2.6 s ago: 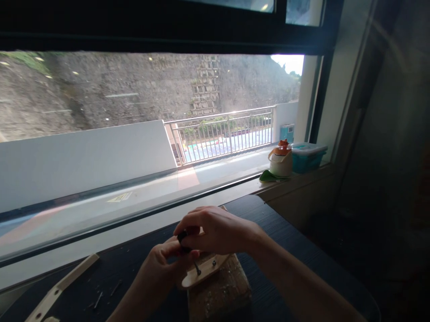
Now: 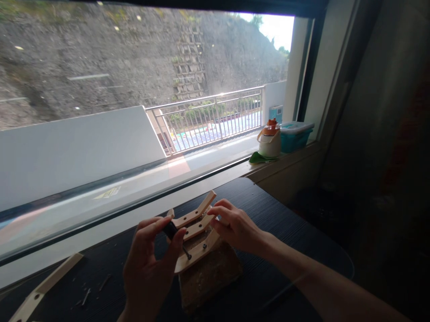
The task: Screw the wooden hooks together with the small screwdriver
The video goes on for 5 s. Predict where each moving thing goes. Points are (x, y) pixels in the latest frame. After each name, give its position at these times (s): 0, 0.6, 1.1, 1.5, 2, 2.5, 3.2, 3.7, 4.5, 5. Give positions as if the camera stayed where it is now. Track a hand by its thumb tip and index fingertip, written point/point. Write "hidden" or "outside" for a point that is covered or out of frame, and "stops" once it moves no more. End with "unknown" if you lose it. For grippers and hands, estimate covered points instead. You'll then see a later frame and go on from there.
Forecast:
left hand: (182, 235)/(169, 223) (180, 231)/(175, 217) (176, 228)/(169, 212) (175, 227)/(169, 207) (180, 232)/(164, 217) (176, 230)/(162, 216) (177, 229)/(161, 218) (173, 226)/(163, 217) (177, 228)/(170, 215) (178, 225)/(169, 212)
right hand: (214, 222)/(208, 215) (214, 222)/(207, 215) (214, 223)/(207, 216) (214, 223)/(207, 216) (215, 224)/(207, 215) (218, 225)/(219, 226) (215, 230)/(214, 225) (205, 241)/(205, 225) (200, 254)/(202, 247) (201, 253)/(203, 246)

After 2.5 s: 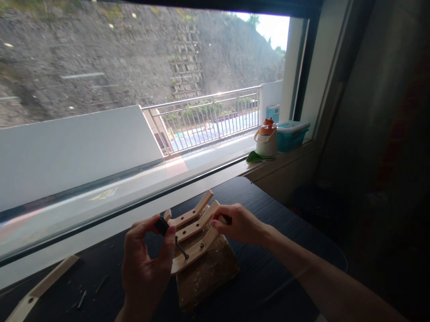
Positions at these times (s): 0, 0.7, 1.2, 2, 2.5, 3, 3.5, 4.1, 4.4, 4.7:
left hand: (173, 230)/(158, 216) (173, 229)/(157, 218) (169, 226)/(159, 217) (174, 228)/(167, 215) (175, 225)/(165, 212) (175, 226)/(171, 207) (173, 229)/(165, 218) (178, 230)/(170, 217) stops
right hand: (215, 224)/(216, 225) (212, 229)/(212, 224) (202, 240)/(202, 225) (197, 253)/(199, 246) (198, 252)/(200, 246) (197, 254)/(200, 248) (193, 253)/(195, 248) (190, 256)/(198, 246) stops

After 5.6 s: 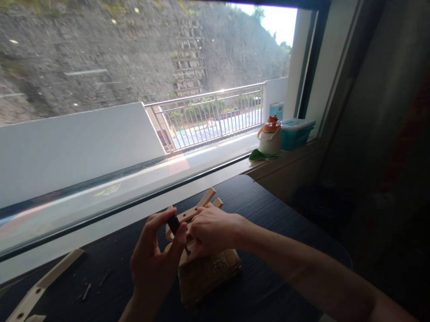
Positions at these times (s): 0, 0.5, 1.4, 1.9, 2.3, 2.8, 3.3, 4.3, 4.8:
left hand: (182, 226)/(174, 212) (175, 223)/(172, 206) (180, 226)/(172, 211) (178, 226)/(168, 212) (178, 224)/(172, 208) (178, 227)/(171, 211) (175, 226)/(170, 206) (179, 228)/(164, 206) (180, 230)/(164, 212)

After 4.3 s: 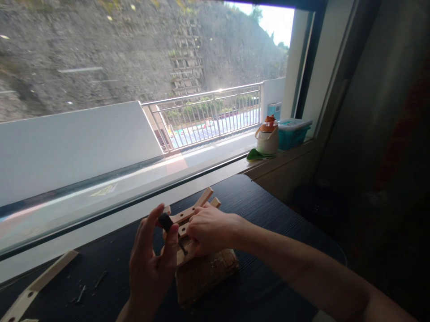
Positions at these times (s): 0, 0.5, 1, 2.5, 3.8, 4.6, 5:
small black-handled screwdriver: (171, 229) (172, 229) (174, 228) (169, 239) (170, 236) (173, 233) (174, 239)
metal screw: (185, 253) (186, 254) (186, 254) (176, 260) (179, 257) stops
left hand: (176, 229)/(161, 206) (178, 230)/(161, 212) (175, 230)/(162, 211) (176, 268)/(174, 248) (181, 260)/(176, 244) stops
right hand: (190, 255)/(197, 243) (191, 253)/(197, 243) (191, 255)/(197, 243) (161, 229)/(151, 228) (165, 222)/(151, 222) (164, 224)/(154, 220) (161, 225)/(158, 228)

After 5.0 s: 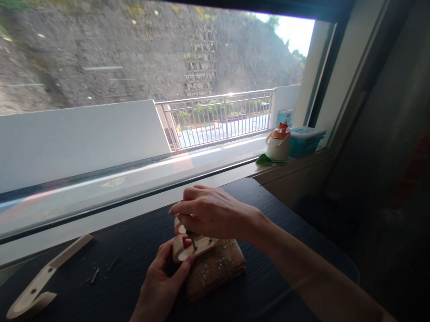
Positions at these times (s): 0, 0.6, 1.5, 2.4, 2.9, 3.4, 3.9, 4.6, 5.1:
small black-handled screwdriver: (190, 233) (187, 228) (191, 225) (191, 230) (194, 222) (190, 225) stops
right hand: (180, 217)/(174, 220) (177, 226)/(174, 226) (178, 216)/(183, 214) (180, 216)/(183, 214) (184, 221)/(189, 212) (180, 220)/(184, 216) (185, 217)/(180, 215) (182, 225)/(175, 223) (178, 223)/(180, 224)

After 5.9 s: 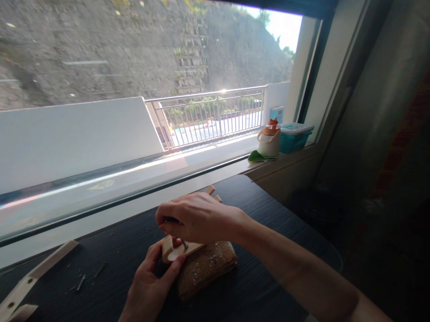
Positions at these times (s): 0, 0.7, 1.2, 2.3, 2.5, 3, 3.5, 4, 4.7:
small black-handled screwdriver: (177, 227) (181, 221) (186, 218) (198, 213) (199, 216) (193, 212) (199, 211) (198, 208) (196, 213)
right hand: (164, 226)/(165, 227) (169, 217)/(176, 210) (178, 216)/(185, 209) (192, 211)/(194, 208) (199, 217)/(194, 216) (187, 213)/(186, 202) (196, 210)/(189, 207) (197, 207)/(187, 202) (193, 215)/(184, 210)

